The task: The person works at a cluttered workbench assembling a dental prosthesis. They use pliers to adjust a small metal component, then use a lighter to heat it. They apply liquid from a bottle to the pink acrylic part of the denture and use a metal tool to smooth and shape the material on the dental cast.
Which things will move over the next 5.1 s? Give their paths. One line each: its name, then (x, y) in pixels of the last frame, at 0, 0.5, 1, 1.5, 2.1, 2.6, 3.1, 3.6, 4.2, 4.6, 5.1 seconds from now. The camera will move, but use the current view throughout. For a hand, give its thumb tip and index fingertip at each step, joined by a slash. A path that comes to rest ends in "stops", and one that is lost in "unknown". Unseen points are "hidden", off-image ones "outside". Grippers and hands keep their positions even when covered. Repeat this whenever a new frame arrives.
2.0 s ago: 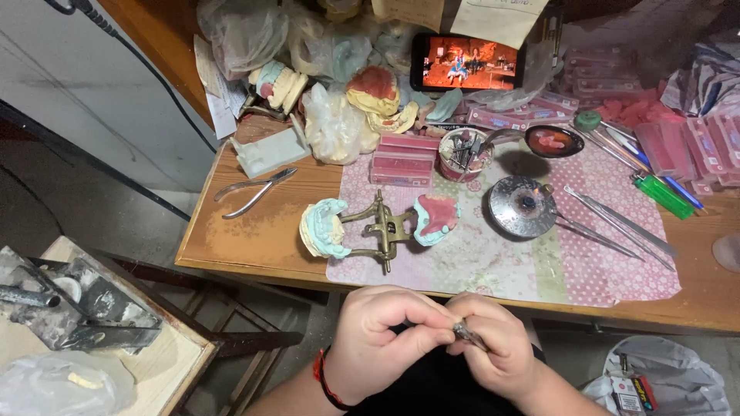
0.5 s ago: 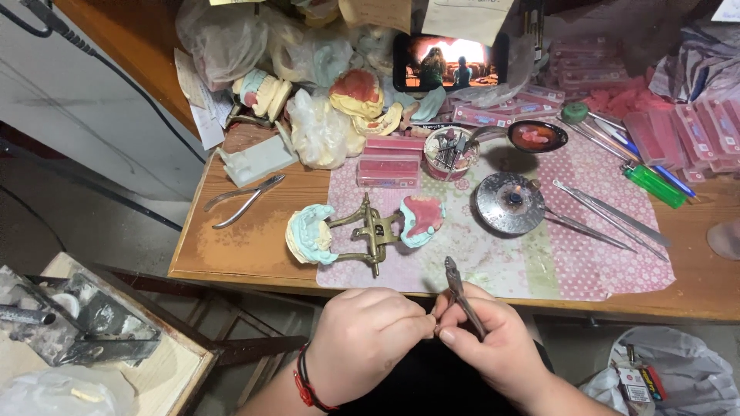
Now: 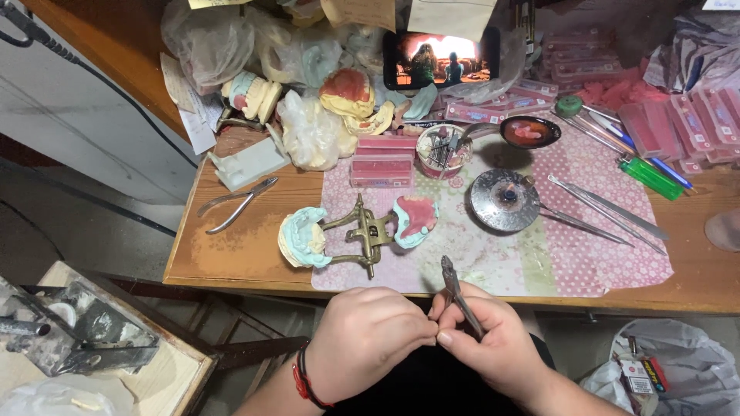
steel bending pliers: (458, 297) (485, 249) (483, 255) (480, 256) (479, 256) (479, 278) (466, 297) (470, 299) (469, 296) stops
small wire clasp: (426, 293) (423, 261) (420, 232) (417, 231) (417, 231) (447, 262) (444, 277) (447, 279) (449, 277) (447, 273) (453, 272)
left hand: (437, 333)/(432, 331) (417, 242)/(406, 243) (414, 236)/(412, 233) (413, 234)/(407, 232) (414, 233)/(406, 232) (436, 264)/(426, 267) (439, 282)/(431, 283) (442, 283)/(434, 286) (443, 279)/(437, 280) (445, 294)/(446, 256) (451, 282)/(450, 266)
right hand: (437, 332)/(445, 340) (456, 273)/(453, 269) (455, 275)/(451, 272) (455, 276)/(450, 273) (453, 276)/(448, 273) (475, 321)/(441, 292) (471, 334)/(429, 302) (472, 334)/(431, 302) (479, 324)/(444, 309) (484, 321)/(455, 315) (483, 317)/(456, 314)

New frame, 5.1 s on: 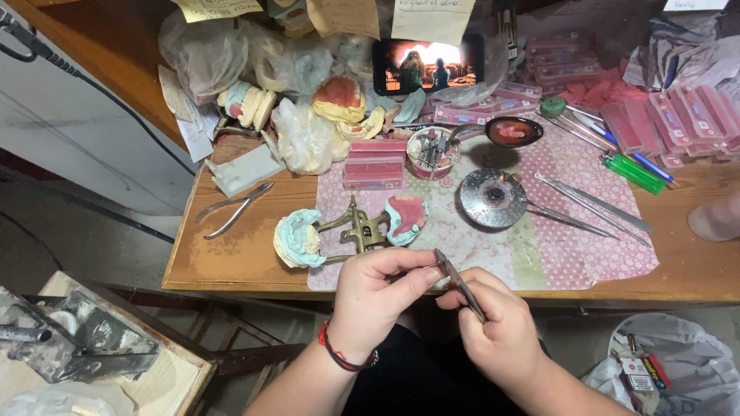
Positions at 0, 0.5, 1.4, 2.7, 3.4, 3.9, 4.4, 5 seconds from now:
steel bending pliers: (459, 284) (455, 296) (451, 303) (534, 249) stops
small wire clasp: (439, 266) hidden hidden (402, 257) (413, 282) (419, 220) stops
left hand: (437, 274)/(436, 260) (435, 281)/(437, 273) (422, 285)/(416, 289) (395, 257)/(395, 258) (409, 279)/(400, 282) (402, 223)/(404, 218) (400, 220)/(401, 222) (397, 214)/(401, 219)
right hand: (470, 309)/(444, 306) (467, 320)/(447, 332) (464, 322)/(442, 333) (533, 263)/(548, 257) (418, 286)/(418, 284) (419, 239)/(415, 208) (416, 233)/(414, 207) (418, 230)/(416, 208)

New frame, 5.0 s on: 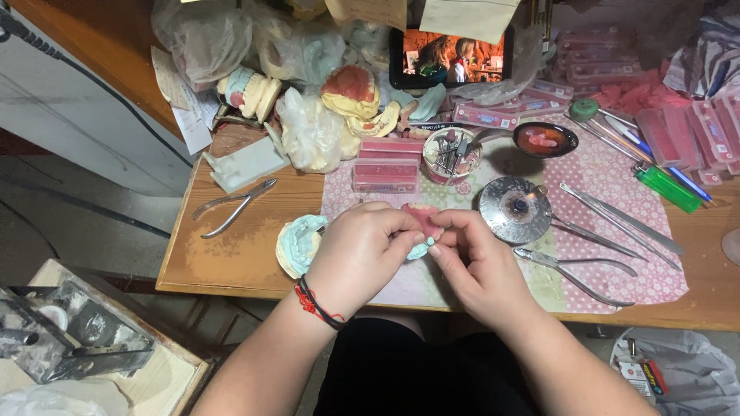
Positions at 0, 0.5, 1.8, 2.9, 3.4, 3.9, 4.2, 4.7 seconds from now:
small wire clasp: (434, 236) hidden hidden hidden (543, 362) (484, 342) (440, 342) (462, 370)
left hand: (415, 229)/(419, 235) (410, 230)/(418, 233) (435, 264)/(440, 265) (511, 332)/(508, 338) (536, 364)/(521, 368) (482, 344)/(470, 356) (432, 346)/(427, 363) (435, 378)/(428, 397)
right hand: (436, 246)/(435, 221) (437, 248)/(438, 222) (454, 276)/(449, 259) (536, 362)/(534, 331) (557, 363)/(554, 368) (631, 350)/(629, 360) (602, 356)/(595, 331) outside

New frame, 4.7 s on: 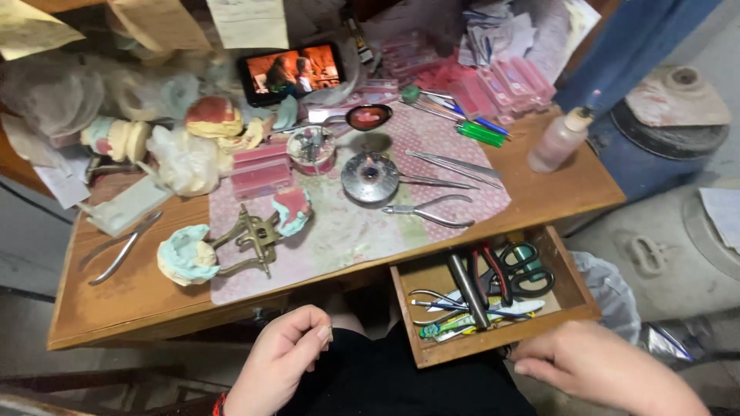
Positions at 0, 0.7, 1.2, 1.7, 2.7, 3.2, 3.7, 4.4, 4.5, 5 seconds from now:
small wire clasp: (343, 309) (372, 330) hidden hidden hidden hidden (408, 264) (353, 286) (347, 285) (338, 280)
wooden tool drawer: (491, 298) (495, 298) (495, 298) (495, 298) (495, 298) (495, 298) (495, 298) (478, 283) (468, 271) (428, 257)
red and black wire cutters: (495, 273) (484, 257) (520, 290) (447, 287) (449, 288) (472, 276) (481, 281) (489, 262) hidden hidden
left hand: (327, 326)/(325, 346) (363, 334)/(358, 351) (383, 292)/(379, 305) (388, 275)/(383, 286) (392, 272)/(388, 277) (424, 262)/(418, 267) (396, 271)/(393, 281) (345, 291)/(342, 304) (339, 293)/(335, 306) (329, 286)/(329, 297)
right hand: (518, 369)/(514, 365) (462, 291)/(490, 271) (526, 328)/(509, 285) (470, 332)/(428, 314) (461, 320)/(443, 242) (453, 295)/(443, 276) (495, 305)/(485, 272) (513, 317)/(515, 236) (498, 290)/(516, 224) (434, 227)/(434, 207)

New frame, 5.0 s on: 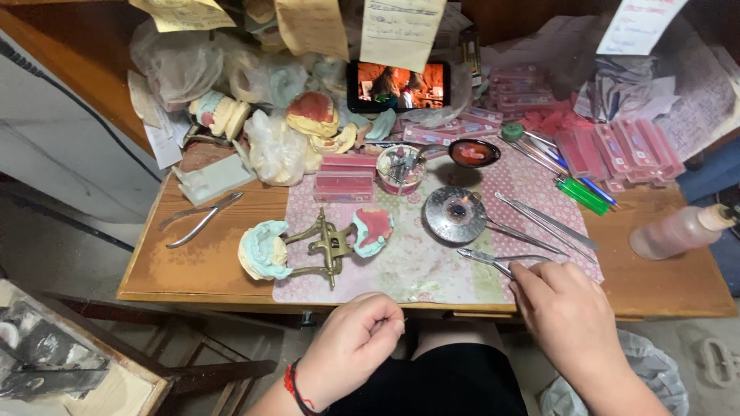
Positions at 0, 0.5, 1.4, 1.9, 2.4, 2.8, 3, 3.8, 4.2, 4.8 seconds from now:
steel bending pliers: (498, 261) (525, 295) (404, 341) (404, 348) (392, 340) (396, 337) (400, 338) (410, 361) (423, 374) (427, 363)
small wire clasp: (406, 320) (401, 326) (390, 337) (383, 343) hidden hidden hidden (395, 348) (413, 358) hidden
left hand: (396, 324)/(392, 335) (398, 311)/(392, 324) (378, 337)/(378, 345) (362, 337)/(377, 350) (359, 336)/(363, 341) (360, 327)/(370, 323) (363, 324)/(376, 321) (386, 344)/(393, 345) (403, 355)/(410, 360) (404, 339)/(405, 341)
right hand: (513, 286)/(517, 265) (508, 308)/(483, 269) (407, 342)/(394, 348) (405, 342)/(397, 360) (409, 332)/(410, 355) (417, 337)/(405, 355) (417, 344)/(394, 353) (415, 375)/(435, 403) (428, 400)/outside (427, 390)/(456, 410)

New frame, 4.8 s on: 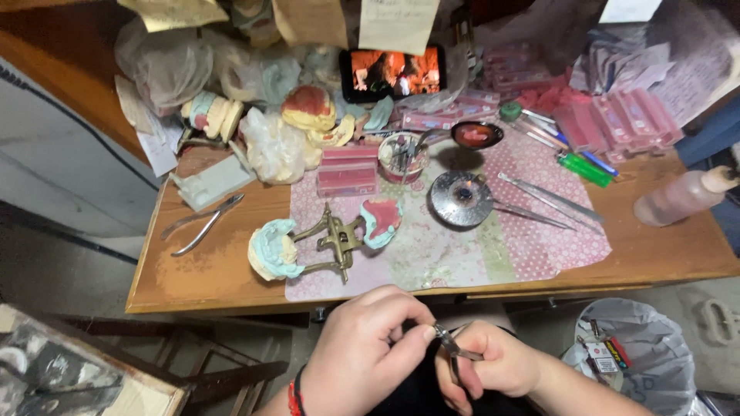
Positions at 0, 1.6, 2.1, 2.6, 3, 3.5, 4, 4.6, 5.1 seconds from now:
steel bending pliers: (452, 349) (549, 165) stops
plastic bottle with pink liquid: (683, 198) (632, 187) (665, 208) (420, 272) (402, 272) (403, 267) (410, 265) (691, 214) (692, 203)
left hand: (427, 328)/(428, 330) (239, 220)/(248, 213) (230, 233)/(234, 228) (246, 237)/(249, 235) (246, 242)/(251, 239) (246, 244)/(251, 240) (246, 242)/(253, 240) (253, 246)/(257, 242) (253, 241)/(258, 239)
right hand: (454, 376)/(482, 393) (643, 205)/(625, 193) (652, 215)/(679, 203) (421, 301)/(436, 251) (405, 292)/(412, 248) (406, 283)/(413, 243) (412, 283)/(418, 244) (678, 225)/(706, 208) (564, 207)/(562, 204)

